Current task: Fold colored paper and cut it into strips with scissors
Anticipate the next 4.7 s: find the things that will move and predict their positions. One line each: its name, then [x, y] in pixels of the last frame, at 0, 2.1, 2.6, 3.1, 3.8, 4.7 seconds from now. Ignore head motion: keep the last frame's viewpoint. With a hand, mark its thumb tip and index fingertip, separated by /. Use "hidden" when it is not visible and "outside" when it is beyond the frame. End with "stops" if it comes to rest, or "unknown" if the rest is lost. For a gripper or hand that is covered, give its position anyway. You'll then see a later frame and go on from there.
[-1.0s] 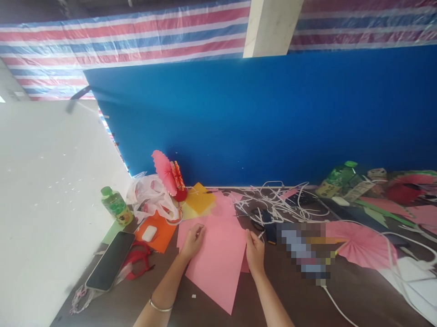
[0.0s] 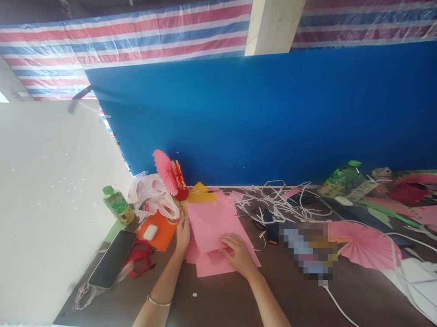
pink folded paper sheet: [212, 227] [213, 221] [219, 224] [219, 225] [216, 223] [221, 225]
black and yellow utility knife: [271, 228] [277, 225] [295, 223] [284, 220] [271, 215] [271, 215]
black-handled scissors: [259, 220] [259, 220] hidden hidden [260, 210] hidden
left hand: [188, 217]/[192, 218] [222, 239]/[223, 226] [226, 243]/[225, 231] [224, 244]/[219, 229] [224, 244]/[219, 231] [224, 252]/[224, 243]
right hand: [222, 248]/[218, 240] [280, 226]/[276, 225] [296, 227]/[296, 223] unknown

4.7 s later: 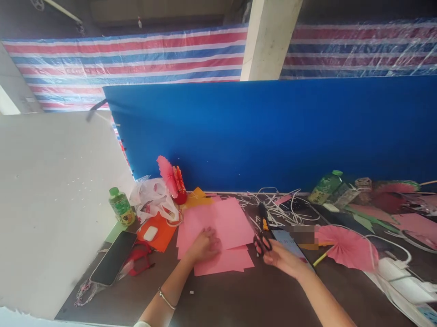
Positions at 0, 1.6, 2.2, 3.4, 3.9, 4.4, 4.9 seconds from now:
pink folded paper sheet: [218, 226] [211, 217] [205, 225] [211, 235] [210, 234] [210, 234] [212, 239]
black and yellow utility knife: [264, 217] [264, 217] [264, 217] [261, 210] [221, 215] [214, 219] [218, 225]
black-handled scissors: hidden hidden [254, 237] [246, 233] stops
left hand: [220, 252]/[220, 244] [209, 238]/[213, 237] [229, 267]/[227, 270] [215, 234]/[217, 224] [199, 235]/[200, 225] [196, 236]/[199, 228] [190, 229]/[197, 220]

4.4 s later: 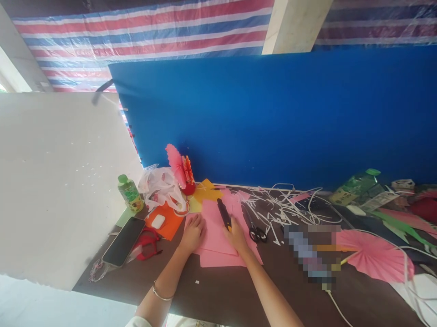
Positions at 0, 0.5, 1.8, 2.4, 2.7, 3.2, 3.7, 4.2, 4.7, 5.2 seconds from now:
pink folded paper sheet: [218, 228] [220, 232] [219, 241] [217, 235] [218, 235] [220, 238] [218, 236] stops
black and yellow utility knife: [225, 215] [227, 222] [237, 238] [231, 217] [251, 215] [238, 210] [232, 203] [234, 204] [230, 200] [229, 200]
left hand: [203, 228]/[206, 220] [197, 220]/[205, 212] [205, 215]/[208, 216] [201, 219]/[204, 218] [228, 234]/[222, 213] [233, 241]/[224, 213] stops
right hand: [226, 225]/[226, 215] [232, 233]/[228, 219] [246, 250]/[240, 231] [231, 225]/[230, 220] [251, 216]/[245, 217] [230, 217]/[235, 214] [228, 208]/[229, 205] [229, 206]/[230, 207] stops

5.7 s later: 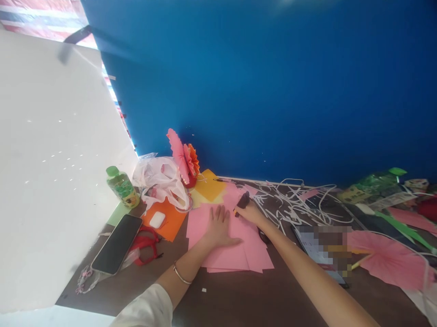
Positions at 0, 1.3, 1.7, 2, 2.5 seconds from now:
black and yellow utility knife: [242, 203] [245, 219] [247, 228] [250, 235] [255, 252]
left hand: [243, 242]/[229, 210] [230, 225]/[228, 211] [230, 225]/[228, 211] [234, 228]/[228, 211] [234, 229]/[227, 211]
right hand: [237, 207]/[237, 209] [239, 222]/[240, 223] [240, 229]/[243, 229] [242, 236]/[244, 236] [245, 251]/[248, 252]

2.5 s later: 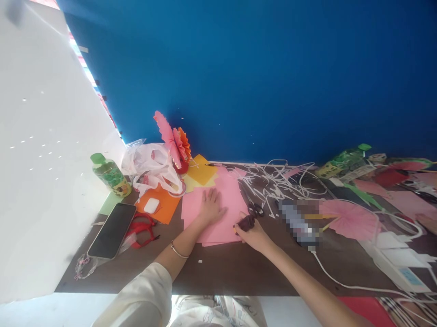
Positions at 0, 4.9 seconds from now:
pink folded paper sheet: [218, 218] [234, 198]
black and yellow utility knife: [245, 224] [258, 193]
left hand: [226, 207]/[220, 192] [215, 201]/[217, 197]

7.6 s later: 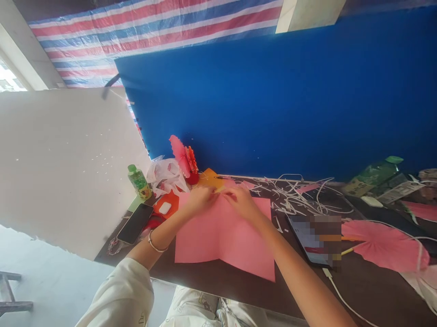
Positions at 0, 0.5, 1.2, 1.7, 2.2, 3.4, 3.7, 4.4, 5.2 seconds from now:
left hand: [216, 194]/[218, 196] [208, 218]/[209, 208] [206, 213]/[206, 202] [206, 212]/[206, 201] unknown
right hand: [225, 194]/[222, 196] [221, 207]/[219, 205] [228, 212]/[227, 202] unknown

